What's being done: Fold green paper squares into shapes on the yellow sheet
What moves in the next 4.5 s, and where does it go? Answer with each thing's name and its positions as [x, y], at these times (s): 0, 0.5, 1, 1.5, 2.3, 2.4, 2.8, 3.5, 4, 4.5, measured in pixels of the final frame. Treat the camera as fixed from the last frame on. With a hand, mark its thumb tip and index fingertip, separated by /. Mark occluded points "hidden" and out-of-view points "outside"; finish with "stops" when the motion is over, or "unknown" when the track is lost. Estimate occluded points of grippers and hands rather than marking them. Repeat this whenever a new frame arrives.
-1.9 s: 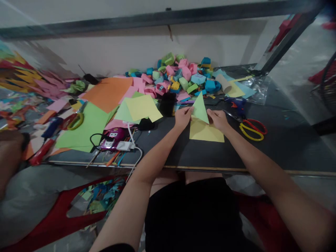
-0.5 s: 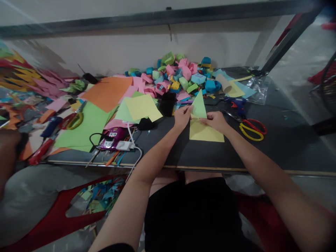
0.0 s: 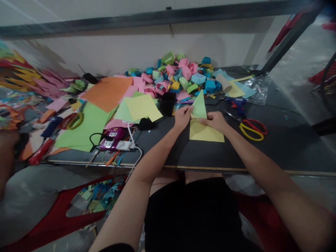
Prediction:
light green paper square: [200, 107] [200, 107] [202, 106] [201, 105] [203, 114] [203, 116] [196, 115] [186, 112] stops
left hand: [193, 105]/[194, 110] [194, 104]/[194, 109] [198, 107]/[195, 115] [198, 106]/[196, 112] [200, 109]/[203, 104] [201, 112]/[204, 104] [204, 116]/[204, 105] [178, 98]/[193, 97] [179, 98]/[194, 98] [182, 99]/[196, 99]
right hand: [198, 120]/[201, 121] [197, 120]/[202, 122] [198, 117]/[204, 124] [199, 115]/[206, 124] [204, 114]/[202, 117] [202, 115]/[200, 117] [201, 117]/[201, 117] [202, 113]/[202, 119] [201, 116]/[202, 109] [204, 121]/[207, 119]

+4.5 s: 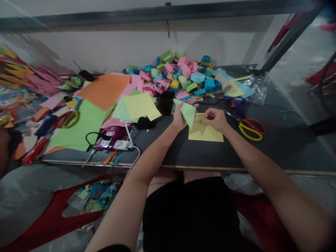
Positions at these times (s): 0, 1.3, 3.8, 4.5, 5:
light green paper square: [187, 112] [189, 114] [203, 108] [206, 107] [204, 100]
left hand: [181, 97]/[195, 98] [187, 100]/[198, 101] [206, 118]/[201, 105] [194, 106]/[194, 105] [193, 105]/[191, 109]
right hand: [204, 120]/[206, 118] [204, 112]/[213, 116] [208, 107]/[207, 111] [210, 107]/[212, 111] [205, 109]/[209, 110]

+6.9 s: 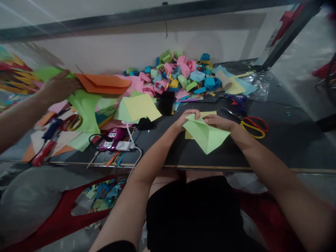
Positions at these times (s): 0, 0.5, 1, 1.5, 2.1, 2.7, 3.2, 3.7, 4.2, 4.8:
light green paper square: [206, 134] [209, 108] [205, 113] stops
left hand: [202, 114]/[195, 120] [195, 99]/[200, 106] [202, 107]/[198, 112] [201, 108]/[198, 113] [203, 108]/[198, 113] [202, 107]/[198, 113] [201, 109]/[198, 113] [199, 105]/[198, 108] stops
right hand: [200, 123]/[201, 125] [205, 111]/[204, 107] [201, 115]/[202, 111] [200, 113]/[202, 112] [200, 114]/[201, 113] [200, 114]/[201, 113] [202, 113]/[202, 113] [204, 110]/[204, 111] stops

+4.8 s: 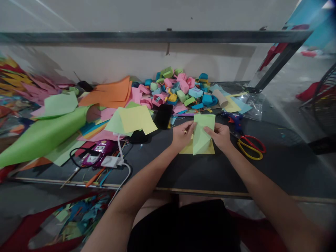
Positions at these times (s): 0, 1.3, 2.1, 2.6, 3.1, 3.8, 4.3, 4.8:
light green paper square: [203, 133] [201, 134] [196, 129] [191, 125] [190, 122] [196, 120] stops
left hand: [197, 122]/[197, 126] [194, 122]/[194, 126] [188, 118]/[189, 122] [181, 115]/[183, 118] [179, 112]/[179, 114] [194, 124]/[193, 125] stops
right hand: [203, 128]/[202, 127] [203, 127]/[203, 127] [198, 134]/[200, 135] [196, 138]/[198, 136] [196, 135]/[199, 134] [196, 135]/[201, 139] [196, 134]/[204, 140] [198, 131]/[206, 140]

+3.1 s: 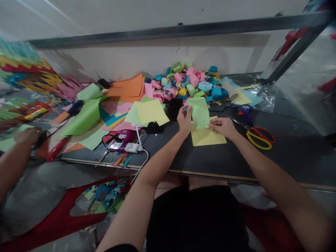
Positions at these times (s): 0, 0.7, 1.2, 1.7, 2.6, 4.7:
light green paper square: [200, 113] [205, 112] [205, 112] [204, 112] [207, 114] [214, 124]
left hand: [189, 105]/[189, 107] [203, 116]/[202, 117] [203, 116]/[202, 118] [203, 116]/[202, 118] [208, 117]/[205, 118] unknown
right hand: [206, 125]/[208, 125] [205, 126]/[210, 129] [206, 124]/[213, 130] [207, 122]/[215, 130] [212, 117]/[213, 121] [216, 114]/[215, 116]

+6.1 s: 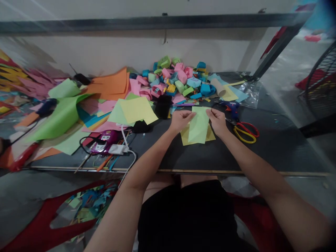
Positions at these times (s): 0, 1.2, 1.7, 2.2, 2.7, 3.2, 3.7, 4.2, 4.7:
light green paper square: [199, 125] [191, 114] [189, 114] [196, 115] [198, 121] [197, 121] [199, 112] [199, 116] [197, 118]
left hand: [197, 112]/[191, 118] [185, 103]/[185, 108] [183, 102]/[183, 108] [193, 110]/[192, 110] [194, 115]/[192, 117] [194, 114]/[193, 115] [197, 116]/[191, 113] [198, 119]/[195, 118] [197, 114]/[193, 117]
right hand: [206, 109]/[206, 117] [194, 128]/[197, 128] [198, 126]/[193, 122] [199, 115]/[199, 118] [203, 114]/[200, 113] [203, 115]/[202, 117] [203, 111]/[205, 112] [202, 112]/[205, 117] [200, 114]/[202, 118]

